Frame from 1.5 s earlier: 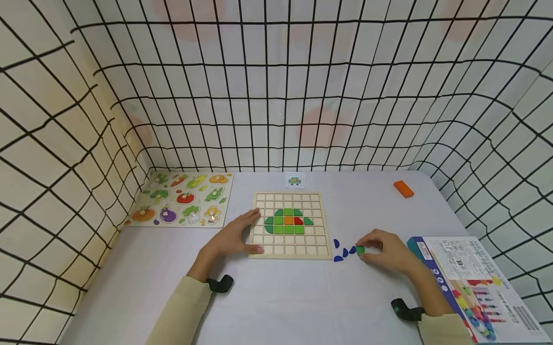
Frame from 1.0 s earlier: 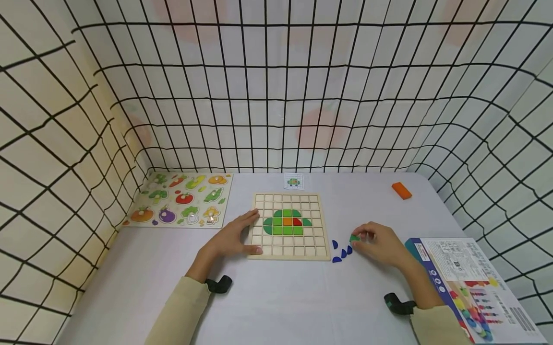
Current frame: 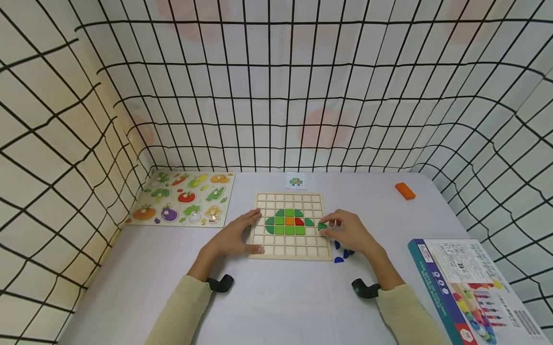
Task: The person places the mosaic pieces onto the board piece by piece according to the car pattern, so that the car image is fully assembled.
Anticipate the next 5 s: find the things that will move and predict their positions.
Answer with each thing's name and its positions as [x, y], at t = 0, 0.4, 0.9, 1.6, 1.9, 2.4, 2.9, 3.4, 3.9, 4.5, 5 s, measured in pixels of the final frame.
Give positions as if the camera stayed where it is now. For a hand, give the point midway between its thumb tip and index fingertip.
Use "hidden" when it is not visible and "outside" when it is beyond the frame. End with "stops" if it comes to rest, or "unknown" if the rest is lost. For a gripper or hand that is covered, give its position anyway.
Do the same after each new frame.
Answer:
green quarter-circle mosaic piece: [322, 226] [314, 228] stops
blue semicircle mosaic piece: [337, 244] [337, 244] [337, 244] [337, 244] [337, 244] [339, 241] [341, 238] [341, 235] [321, 226] [294, 229] [283, 234]
right hand: [324, 228] [315, 230] [311, 232] [315, 229] [330, 229] [339, 240] [344, 240] [346, 236] [326, 228] [299, 231] [288, 236]

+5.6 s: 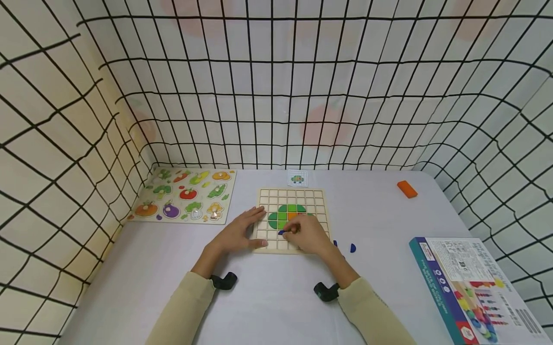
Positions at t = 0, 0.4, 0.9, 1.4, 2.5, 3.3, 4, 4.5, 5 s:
blue semicircle mosaic piece: [335, 243] [335, 243] [335, 243] [335, 243] [335, 239] [303, 232] [285, 235] stops
right hand: [287, 233] [296, 227] [328, 232] [342, 239] [340, 239] [308, 235] [289, 237] [288, 236] [300, 233]

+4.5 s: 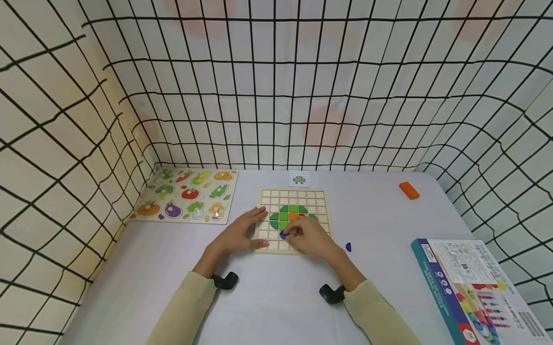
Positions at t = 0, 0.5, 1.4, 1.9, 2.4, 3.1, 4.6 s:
blue semicircle mosaic piece: hidden hidden [341, 258] [341, 257] [339, 245] [321, 232] [304, 233]
right hand: [289, 237] [302, 233] [343, 250] [345, 257] [344, 248] [326, 234] [310, 234]

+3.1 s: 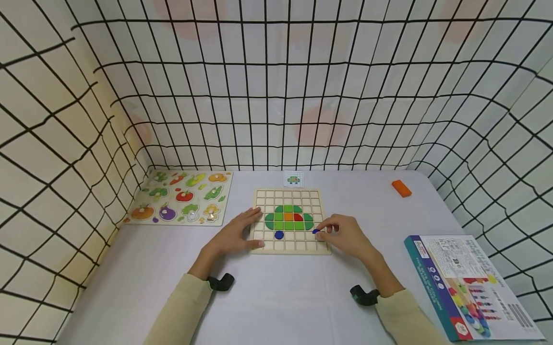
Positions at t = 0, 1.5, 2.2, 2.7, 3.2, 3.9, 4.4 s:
blue semicircle mosaic piece: [315, 231] [299, 232] stops
blue semicircle mosaic piece: [343, 245] [343, 245] [343, 245] [343, 244] [343, 239] [329, 230] [310, 232]
right hand: [320, 233] [305, 234] [334, 231] [346, 244] [347, 241] [332, 234] [313, 235]

